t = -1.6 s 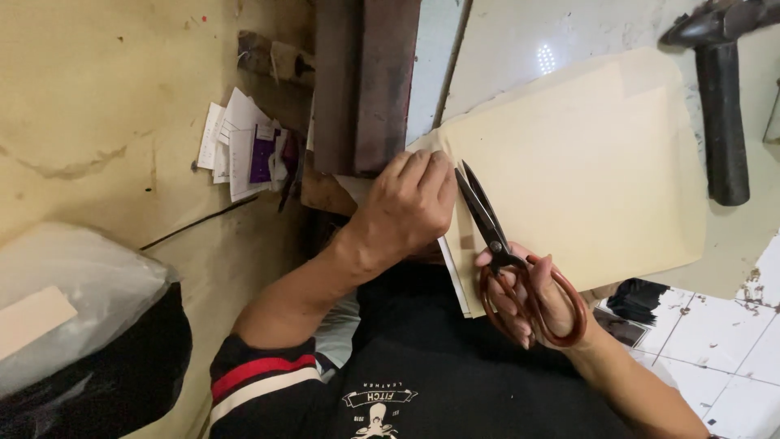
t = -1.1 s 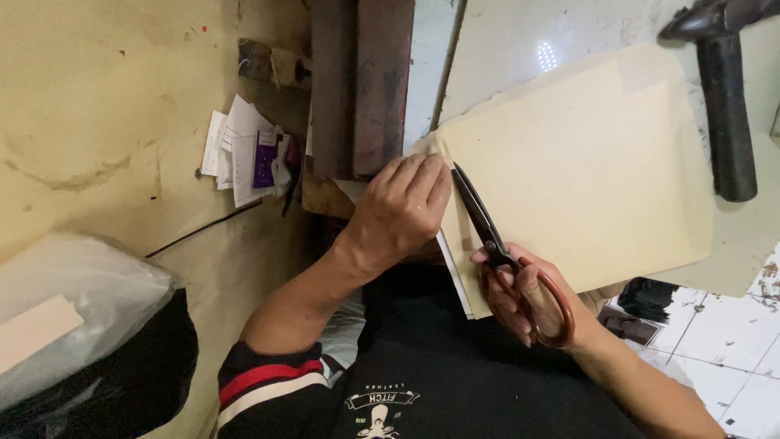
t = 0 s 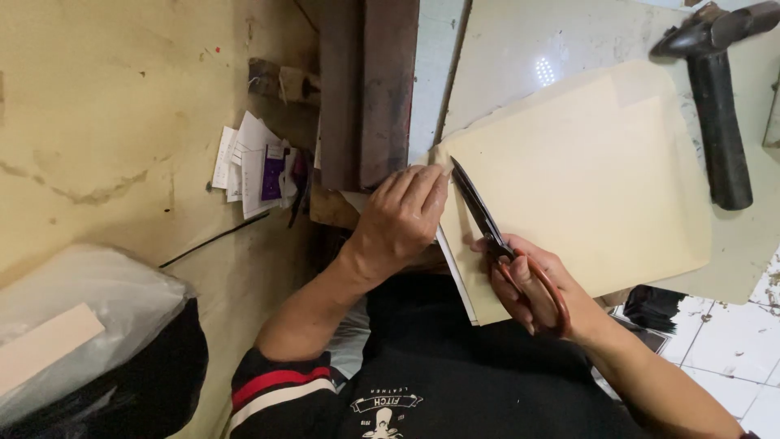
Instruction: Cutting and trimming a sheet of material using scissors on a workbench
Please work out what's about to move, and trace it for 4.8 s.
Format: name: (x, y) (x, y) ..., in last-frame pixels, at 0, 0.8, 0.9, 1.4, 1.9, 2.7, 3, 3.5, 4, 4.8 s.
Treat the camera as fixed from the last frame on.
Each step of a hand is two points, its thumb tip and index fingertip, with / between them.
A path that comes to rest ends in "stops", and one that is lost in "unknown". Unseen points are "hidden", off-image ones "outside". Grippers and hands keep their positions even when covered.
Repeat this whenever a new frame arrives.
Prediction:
large scissors with red-brown handles: (502, 251) (500, 240) (500, 239) (518, 247) (532, 265) (607, 255) (719, 289) (635, 333) (620, 352) (605, 335)
cream fabric-lined sheet with snap button: (573, 195) (578, 196) (578, 195) (574, 199) (564, 213) (647, 279) (543, 247) (488, 183) (507, 197) (510, 202)
left hand: (441, 186)/(443, 176) (439, 190)/(442, 174) (439, 188)/(441, 173) (420, 164)/(419, 152) (379, 160)/(381, 137) (494, 403)/(516, 435) (519, 339)/(510, 342) (548, 337)/(553, 302) (545, 283)/(563, 276) (540, 292)/(545, 271)
right hand: (517, 251)/(472, 255) (514, 233)/(468, 246) (509, 236)/(469, 243) (544, 243)/(491, 264) (558, 270)/(503, 268) (602, 283)/(568, 238) (734, 324)/(650, 261) (635, 355)/(611, 317) (642, 390)/(585, 333) (609, 362)/(579, 323)

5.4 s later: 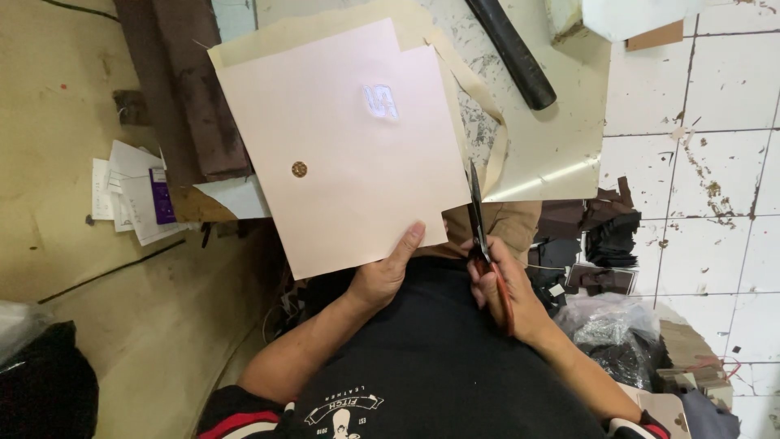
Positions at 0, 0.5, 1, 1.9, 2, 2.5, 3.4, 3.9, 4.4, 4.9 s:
large scissors with red-brown handles: (483, 254) (484, 255) (481, 255) (477, 243) (476, 242) (472, 234) (467, 226) stops
cream fabric-lined sheet with snap button: (345, 146) (346, 145) (346, 145) (352, 150) (352, 151) (354, 161) (352, 173) (354, 176) stops
left hand: (409, 231)/(413, 212) (409, 229)/(412, 209) (407, 226)/(412, 203) (406, 237)/(413, 216) (403, 238)/(410, 215) (405, 253)/(411, 228) (408, 266)/(418, 260) (400, 280)/(409, 273) (398, 274)/(409, 265) (400, 278)/(410, 262)
right hand: (485, 273)/(462, 251) (487, 275)/(463, 253) (475, 273)/(462, 251) (474, 253)/(459, 242) (473, 256)/(461, 246) (463, 245)/(447, 240) (457, 232)/(446, 231) (461, 239)/(437, 230) (467, 246)/(441, 236) (459, 246)/(435, 235)

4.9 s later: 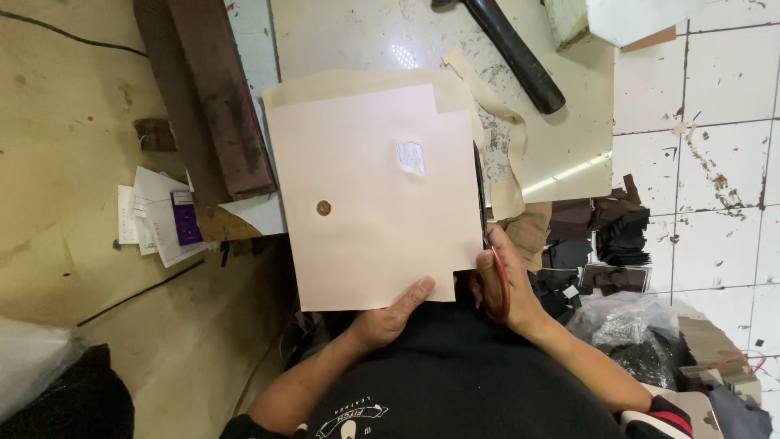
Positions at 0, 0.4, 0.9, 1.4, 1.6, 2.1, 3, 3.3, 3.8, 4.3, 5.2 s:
large scissors with red-brown handles: (486, 232) (488, 220) (490, 211) (488, 230) (482, 245) (483, 226) (487, 215) (486, 232) (494, 246) (523, 281) (543, 232)
cream fabric-lined sheet with snap button: (374, 191) (380, 194) (383, 198) (371, 192) (371, 193) (377, 195) (378, 197) (372, 192) (373, 198) (217, 228) (387, 136)
left hand: (423, 284)/(431, 269) (422, 297)/(430, 281) (423, 296)/(430, 283) (417, 291)/(431, 286) (412, 290)/(428, 289) (418, 292)/(429, 287) (419, 295)/(439, 290) (409, 288)/(434, 281) (387, 299)/(415, 292) (217, 291)/(224, 240) (352, 197)/(327, 203)
right hand: (483, 248)/(456, 241) (495, 234)/(459, 233) (492, 220)/(461, 220) (514, 237)/(472, 228) (505, 254)/(458, 246) (501, 237)/(450, 234) (494, 229)/(462, 221) (503, 245)/(463, 204) (516, 263)/(468, 253) (554, 314)/(504, 292) (521, 247)/(525, 231)

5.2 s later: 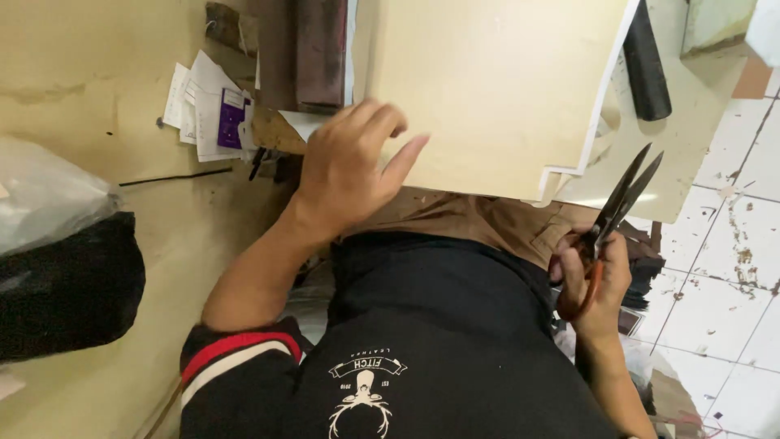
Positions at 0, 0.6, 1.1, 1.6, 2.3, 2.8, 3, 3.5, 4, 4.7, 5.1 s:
large scissors with red-brown handles: (597, 237) (588, 228) (545, 252) (545, 236) (488, 261) (475, 260) (473, 261) (475, 262) (473, 256) (472, 250) (469, 248)
cream fabric-lined sheet with snap button: (487, 85) (474, 72) (462, 95) (460, 71) (464, 83) (459, 84) (462, 85) (461, 87) (463, 82) stops
left hand: (427, 140)/(399, 138) (426, 181)/(436, 166) (433, 205)/(441, 188) (460, 178)/(454, 158) (421, 186)/(434, 174) (425, 186)/(431, 176) (426, 187)/(429, 178) (425, 187)/(429, 178) (424, 186)/(428, 177) (420, 183)/(422, 176) (416, 183)/(419, 176)
right hand: (570, 245)/(577, 231) (546, 230)/(571, 211) (532, 271)/(531, 243) (540, 249)/(524, 234) (514, 269)/(473, 280) (484, 267)/(455, 275) (482, 271)/(452, 276) (481, 272)/(455, 277) (474, 269)/(449, 270) (479, 257)/(450, 266) (468, 261)/(450, 272)

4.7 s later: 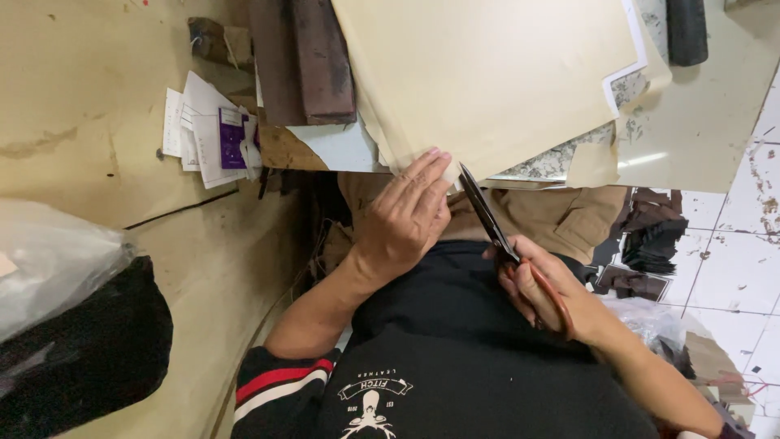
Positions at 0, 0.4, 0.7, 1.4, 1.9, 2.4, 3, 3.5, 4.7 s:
large scissors with red-brown handles: (509, 254) (505, 252) (502, 247) (501, 243) (515, 246) (523, 241) (553, 234) (572, 236) (612, 243)
cream fabric-lined sheet with snap button: (485, 73) (487, 72) (482, 72) (480, 71) (477, 70) (479, 72) (477, 68) (462, 73) (461, 92)
left hand: (446, 190)/(448, 182) (442, 191)/(444, 182) (439, 190)/(443, 183) (432, 191)/(434, 187) (425, 183)/(427, 180) (425, 183)/(429, 181) (461, 185)/(472, 199) (449, 195)/(461, 198) (378, 218)/(370, 191)
right hand: (520, 261)/(486, 272) (507, 267)/(487, 279) (500, 263)/(483, 272) (500, 258)/(481, 260) (529, 251)/(492, 263) (542, 247)/(499, 254) (571, 241)/(528, 244) (581, 245)/(546, 243) (627, 275)/(577, 239)

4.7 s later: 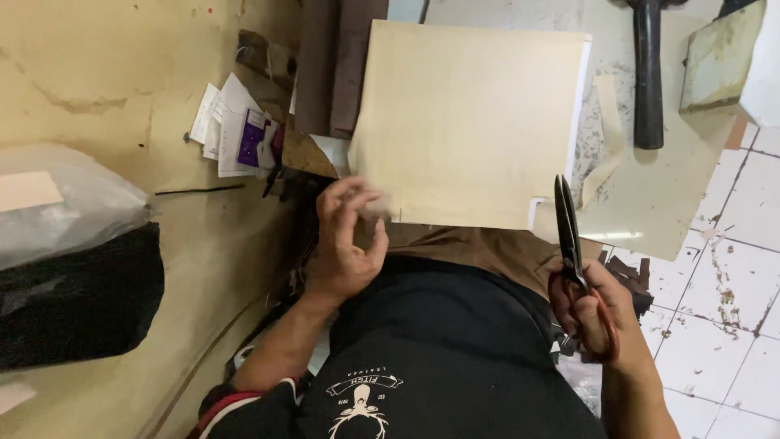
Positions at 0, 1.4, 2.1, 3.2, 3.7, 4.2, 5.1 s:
large scissors with red-brown handles: (575, 273) (479, 232) (474, 229) (469, 221) (466, 210) (463, 203) (461, 201)
cream fabric-lined sheet with snap button: (469, 128) (505, 147) (514, 136) (516, 137) (517, 137) (515, 139) (510, 137)
left hand: (378, 222)/(377, 195) (417, 164)/(417, 156) (420, 157)/(418, 151) (411, 159)/(413, 150) (406, 158)/(408, 153) (393, 155)/(397, 148) (386, 145)/(389, 136)
right hand: (584, 300)/(547, 269) (505, 230)/(460, 245) (501, 222)/(450, 241) (478, 220)/(446, 234) (476, 208)/(444, 226) (474, 198)/(442, 219) (475, 192)/(444, 218)

